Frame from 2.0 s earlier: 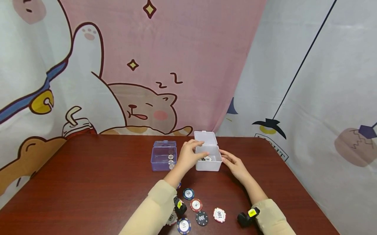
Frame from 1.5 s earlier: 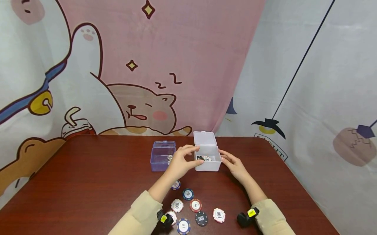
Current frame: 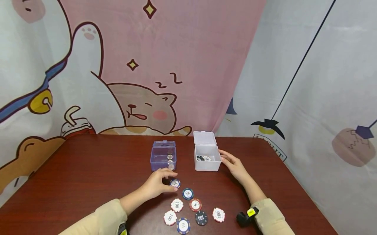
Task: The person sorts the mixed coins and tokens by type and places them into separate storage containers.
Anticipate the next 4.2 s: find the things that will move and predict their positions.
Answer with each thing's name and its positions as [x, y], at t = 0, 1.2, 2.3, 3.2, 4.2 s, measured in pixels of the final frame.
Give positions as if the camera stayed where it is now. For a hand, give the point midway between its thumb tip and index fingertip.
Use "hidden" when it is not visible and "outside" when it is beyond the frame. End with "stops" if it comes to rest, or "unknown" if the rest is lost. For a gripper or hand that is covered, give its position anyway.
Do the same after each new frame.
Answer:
purple poker chip: [175, 184] [175, 185] [194, 163] [203, 153] hidden
left hand: [181, 183] [182, 188] [201, 164] [210, 152] [210, 152]

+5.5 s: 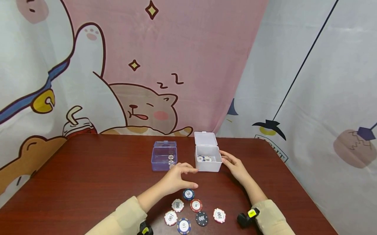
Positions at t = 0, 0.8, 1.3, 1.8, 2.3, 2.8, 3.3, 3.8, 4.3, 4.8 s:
dark blue poker chip: [188, 194] [189, 194] [189, 194] [188, 195] [191, 186] [196, 172] [201, 158] [204, 154] [203, 152] hidden
left hand: [203, 179] [194, 193] [195, 196] [194, 197] [197, 188] [202, 173] [207, 159] [210, 154] stops

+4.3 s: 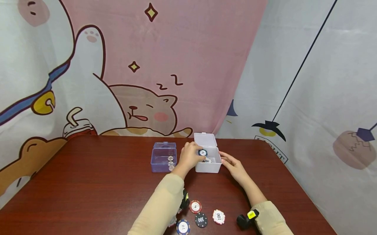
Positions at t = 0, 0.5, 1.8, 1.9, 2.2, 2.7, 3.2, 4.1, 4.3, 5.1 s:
red poker chip: [196, 206] [196, 206] [196, 206] [196, 206] [196, 206] [196, 206] [196, 206] [195, 207] [194, 206] [196, 194]
left hand: [209, 153] [209, 153] [206, 164] [205, 166] [206, 182] [204, 199] [203, 207] [201, 211] [200, 210] [202, 196]

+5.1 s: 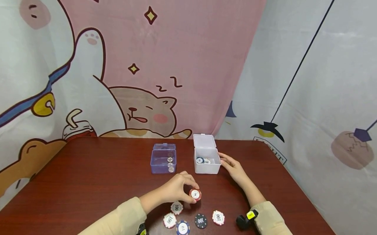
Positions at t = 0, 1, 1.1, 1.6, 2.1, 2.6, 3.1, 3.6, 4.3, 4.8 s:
red poker chip: [196, 195] [198, 167] [199, 163] [200, 155] [202, 154] [202, 155] [201, 157] stops
left hand: [202, 197] [205, 169] [205, 165] [206, 156] [208, 153] [208, 154] [208, 153] [214, 154] [226, 179] [230, 201]

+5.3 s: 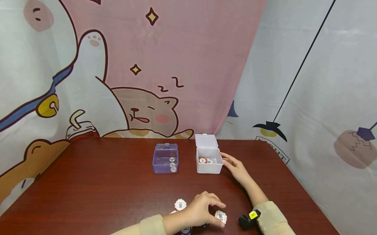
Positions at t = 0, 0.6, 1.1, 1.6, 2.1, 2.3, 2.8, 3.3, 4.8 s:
white poker chip: [221, 217] [220, 218] [221, 218] [220, 218] [219, 210] [217, 201] [211, 182] [205, 160] [202, 157]
left hand: [230, 217] [228, 220] [228, 222] [228, 221] [227, 213] [224, 203] [218, 184] [212, 161] [210, 154]

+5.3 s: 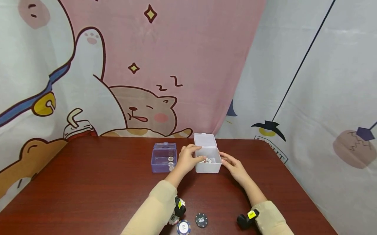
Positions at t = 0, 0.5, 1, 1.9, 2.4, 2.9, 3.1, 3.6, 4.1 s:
left hand: [208, 153] [207, 159] [203, 170] [189, 196] [187, 204] [187, 208] [187, 208] [187, 209] [189, 203]

